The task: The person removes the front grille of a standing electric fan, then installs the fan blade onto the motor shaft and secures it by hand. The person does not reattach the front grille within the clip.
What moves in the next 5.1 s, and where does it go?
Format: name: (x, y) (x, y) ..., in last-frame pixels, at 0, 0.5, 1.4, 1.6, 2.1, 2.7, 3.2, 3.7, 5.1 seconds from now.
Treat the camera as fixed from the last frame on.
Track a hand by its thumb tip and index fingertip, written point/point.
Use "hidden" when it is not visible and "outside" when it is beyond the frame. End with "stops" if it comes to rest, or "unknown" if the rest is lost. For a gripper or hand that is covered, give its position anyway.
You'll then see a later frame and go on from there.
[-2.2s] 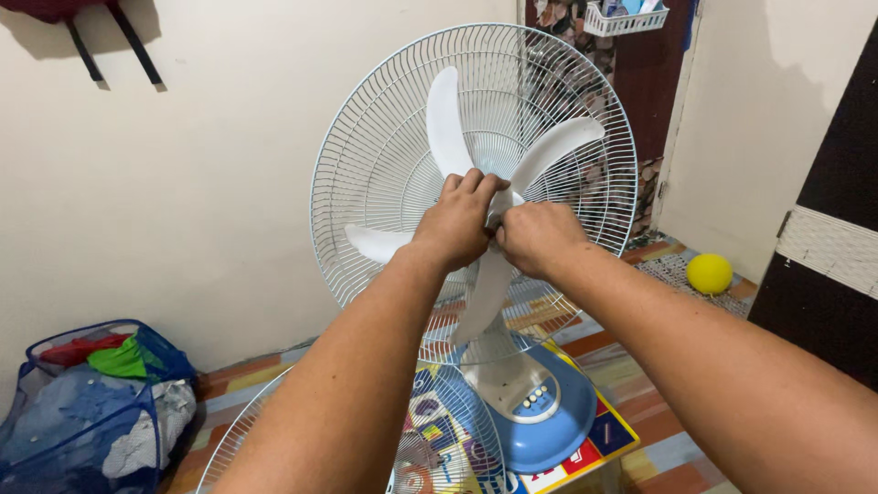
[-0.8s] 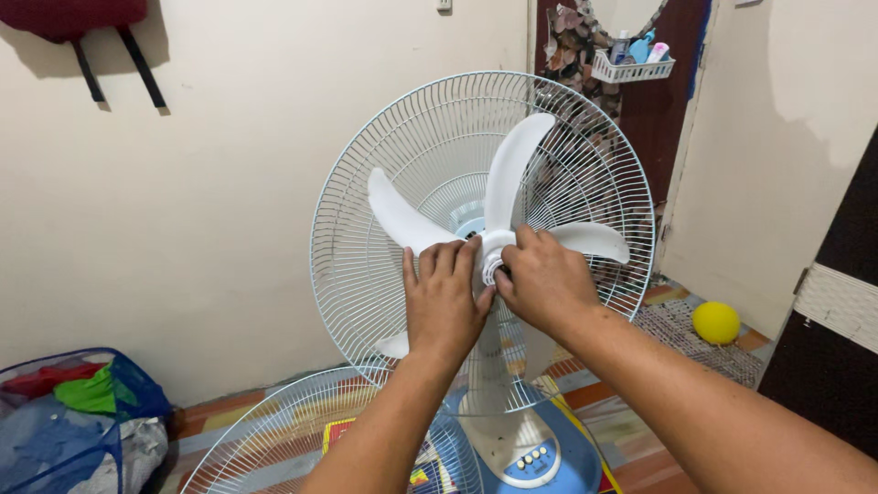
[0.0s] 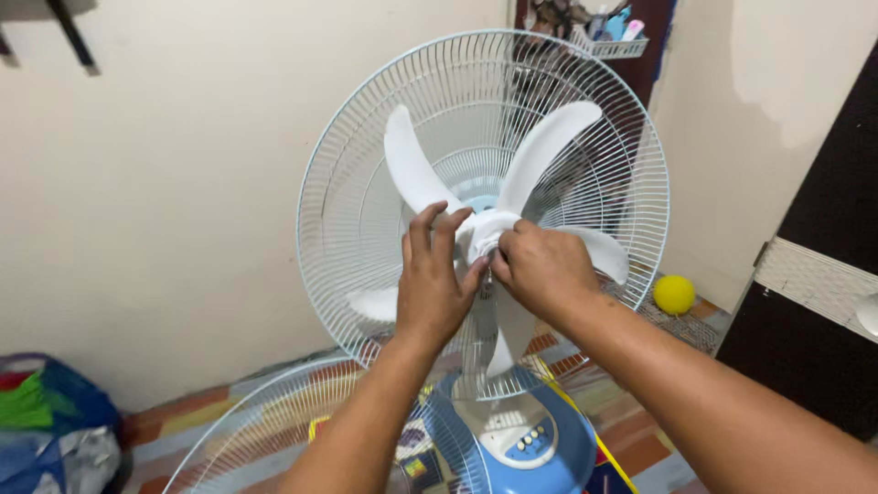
white five-blade fan propeller: (486, 237) (481, 242) (493, 250) (495, 242) (500, 239) (497, 249) (507, 245) stops
left hand: (483, 259)/(461, 209) (473, 229)/(430, 216) (487, 260)/(467, 254) (487, 258)/(472, 253) (489, 257)/(481, 253) (479, 264)/(476, 260) (489, 258)/(488, 256) (479, 259)/(485, 259) (483, 263)/(490, 259)
right hand: (494, 251)/(511, 253) (475, 265)/(495, 274) (486, 264)/(505, 278) (487, 260)/(504, 278) (488, 256)/(503, 279) (477, 262)/(490, 288) (492, 265)/(504, 287) (485, 267)/(496, 285) (490, 262)/(493, 283)

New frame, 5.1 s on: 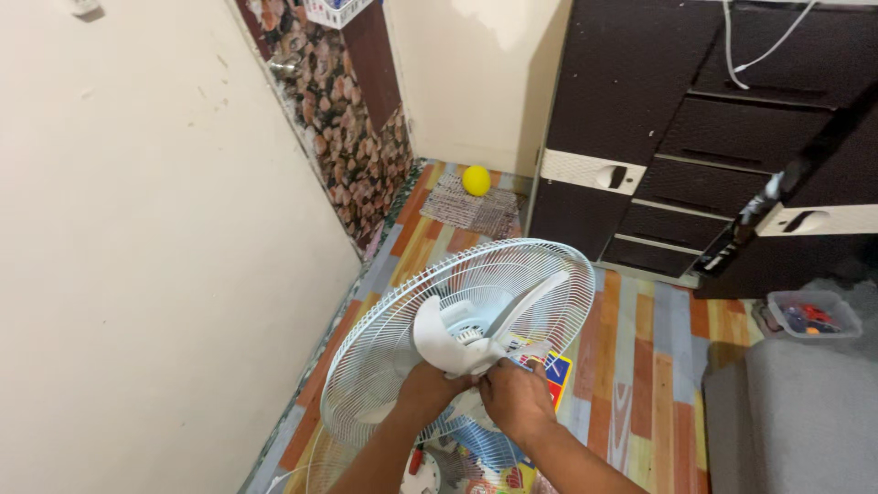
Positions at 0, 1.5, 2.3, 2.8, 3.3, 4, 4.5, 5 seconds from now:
left hand: (476, 383)/(463, 362) (478, 372)/(446, 377) (470, 374)/(449, 381) (472, 349)/(455, 327) (463, 377)/(464, 396) (473, 368)/(455, 357) (478, 377)/(455, 357) (475, 379)/(451, 367)
right hand: (483, 381)/(490, 390) (486, 383)/(497, 386) (476, 373)/(489, 380) (487, 368)/(485, 389) (490, 375)/(485, 391) (497, 378)/(490, 384) (494, 374)/(487, 385) (495, 367)/(485, 383)

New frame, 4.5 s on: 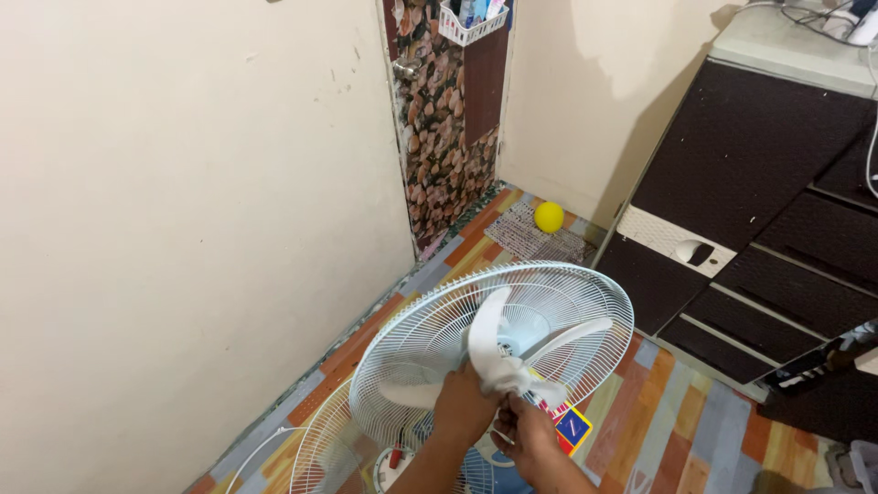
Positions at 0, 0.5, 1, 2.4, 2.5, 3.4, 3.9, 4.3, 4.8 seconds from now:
right hand: (513, 396)/(503, 404) (515, 390)/(501, 402) (514, 396)/(517, 412) (510, 401)/(517, 414) (509, 404)/(517, 413) (521, 383)/(520, 396) (516, 384)/(498, 398) (508, 391)/(515, 401) (513, 397)/(501, 407)

